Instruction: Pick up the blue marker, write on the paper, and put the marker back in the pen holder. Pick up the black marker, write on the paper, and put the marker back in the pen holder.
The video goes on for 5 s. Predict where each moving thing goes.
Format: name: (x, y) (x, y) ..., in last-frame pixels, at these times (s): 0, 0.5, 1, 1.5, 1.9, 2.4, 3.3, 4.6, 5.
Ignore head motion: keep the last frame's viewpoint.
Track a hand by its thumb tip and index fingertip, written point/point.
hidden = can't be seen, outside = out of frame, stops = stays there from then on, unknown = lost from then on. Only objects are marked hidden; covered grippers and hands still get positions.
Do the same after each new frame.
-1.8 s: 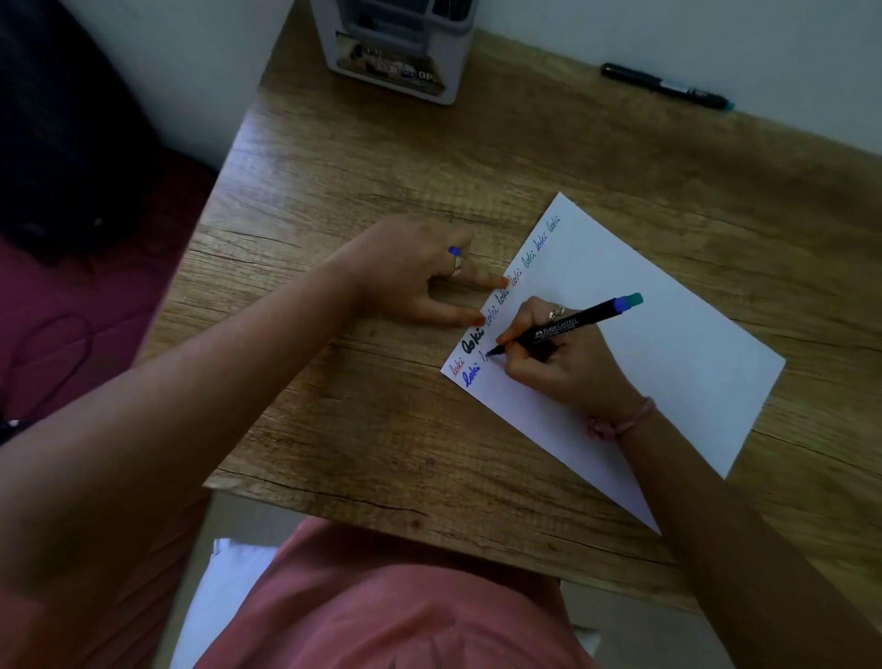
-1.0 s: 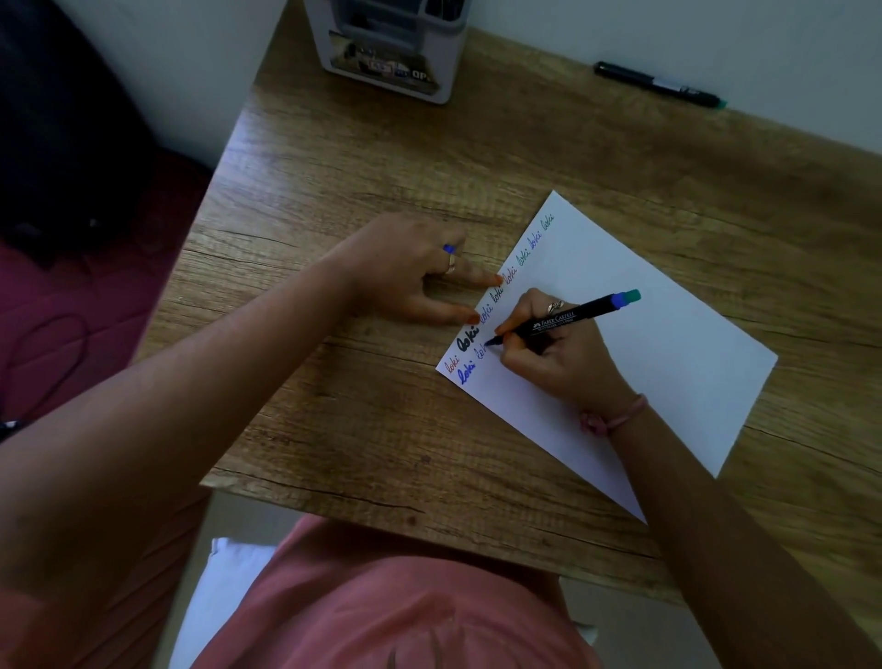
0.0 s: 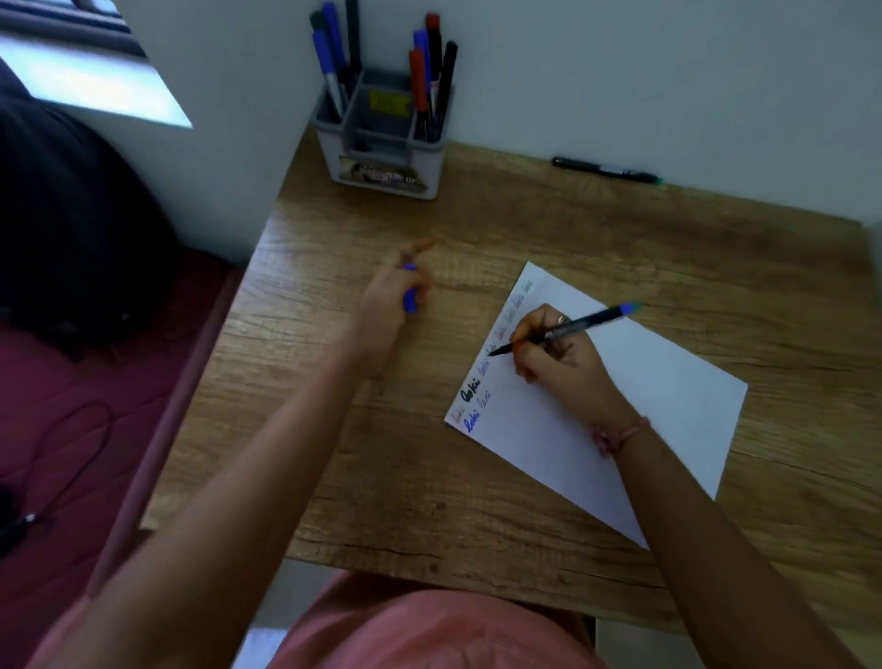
blue marker with black barrel: (565, 330) (514, 343) (489, 328) (457, 291) (391, 184) (299, 57) (333, 82) stops
black marker with green end: (606, 170) (606, 170) (606, 170) (606, 170) (606, 170) (606, 170) (598, 172) (539, 408) (602, 359)
blue marker cap: (409, 288) (418, 281) (431, 280) (421, 254) (330, 135) outside (332, 52) stops
black marker cap: (569, 163) (569, 163) (569, 163) (569, 163) (569, 163) (569, 163) (568, 169) (436, 283) (466, 300)
left hand: (424, 269)/(438, 244) (407, 249)/(421, 225) (412, 247)/(435, 225) (414, 214)/(431, 200) (343, 114)/(330, 83) (277, 11)/outside (390, 176)/(378, 154) (454, 269)/(477, 273) (485, 347)/(492, 285)
right hand: (517, 342)/(509, 339) (482, 327)/(490, 325) (460, 327)/(459, 294) (479, 298)/(457, 301) (450, 205)/(441, 212) (579, 208)/(577, 201) (590, 165)/(594, 155) (526, 367)/(517, 336) (555, 345)/(540, 337)

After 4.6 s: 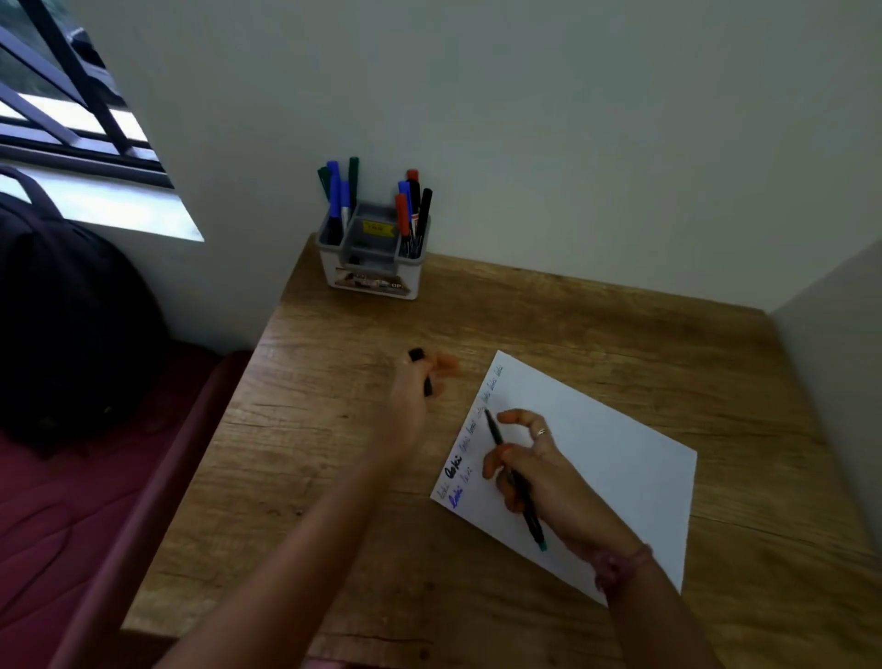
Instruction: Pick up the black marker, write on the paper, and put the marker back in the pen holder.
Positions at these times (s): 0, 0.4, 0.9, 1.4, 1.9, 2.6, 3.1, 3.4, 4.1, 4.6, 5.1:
black marker with green end: (515, 480) (565, 432) (537, 432) (526, 427) (527, 426) (528, 420) (530, 419) (531, 417) (507, 378) (494, 376) (463, 334)
black marker cap: (420, 371) (446, 385) (448, 394) (447, 392) (446, 392) (447, 392) (446, 391) (446, 391) (425, 346) (449, 334) (408, 294)
left hand: (435, 359)/(455, 362) (465, 426)/(468, 371) (467, 429)/(484, 383) (466, 430)/(476, 381) (466, 431)/(483, 384) (465, 432)/(472, 379) (467, 431)/(478, 383) (467, 432)/(475, 380) (420, 329)/(437, 328) (440, 316)/(466, 315) (423, 294)/(440, 300)
right hand: (501, 442)/(492, 415) (525, 422)/(511, 415) (483, 454)/(475, 442) (480, 455)/(476, 452) (478, 454)/(477, 446) (481, 444)/(479, 439) (483, 440)/(481, 436) (486, 435)/(482, 433) (481, 371)/(481, 364) (468, 361)/(462, 342) (478, 322)/(470, 335)

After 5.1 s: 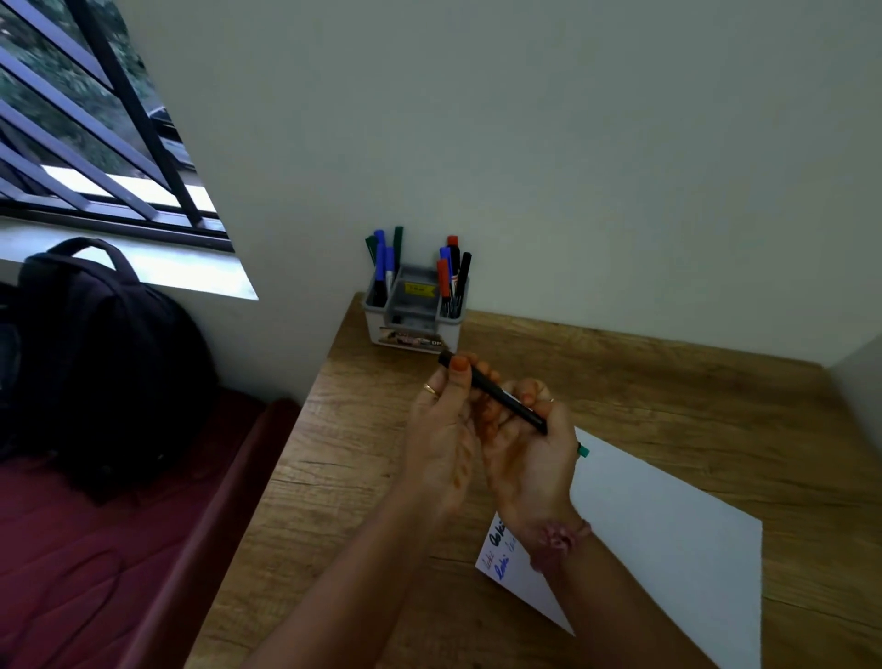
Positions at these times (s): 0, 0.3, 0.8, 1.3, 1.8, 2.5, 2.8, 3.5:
black marker with green end: (510, 403) (483, 364) (433, 265) (442, 286) (448, 292) (457, 286) (456, 286) (455, 293)
black marker cap: (456, 364) (437, 326) (416, 235) (439, 268) (449, 282) (460, 274) stops
left hand: (470, 362)/(486, 368) (443, 321)/(457, 326) (428, 233)/(421, 234) (446, 296)/(437, 284) (450, 305)/(439, 305) (460, 296)/(444, 305) (464, 302)/(437, 300) (534, 488)/(530, 438)
right hand: (524, 389)/(516, 403) (494, 365)/(472, 369) (612, 450)/(608, 447) (615, 463)/(607, 458) (590, 479)/(585, 458) (566, 493)/(570, 458) (566, 495)/(569, 460) (559, 495)/(566, 454)

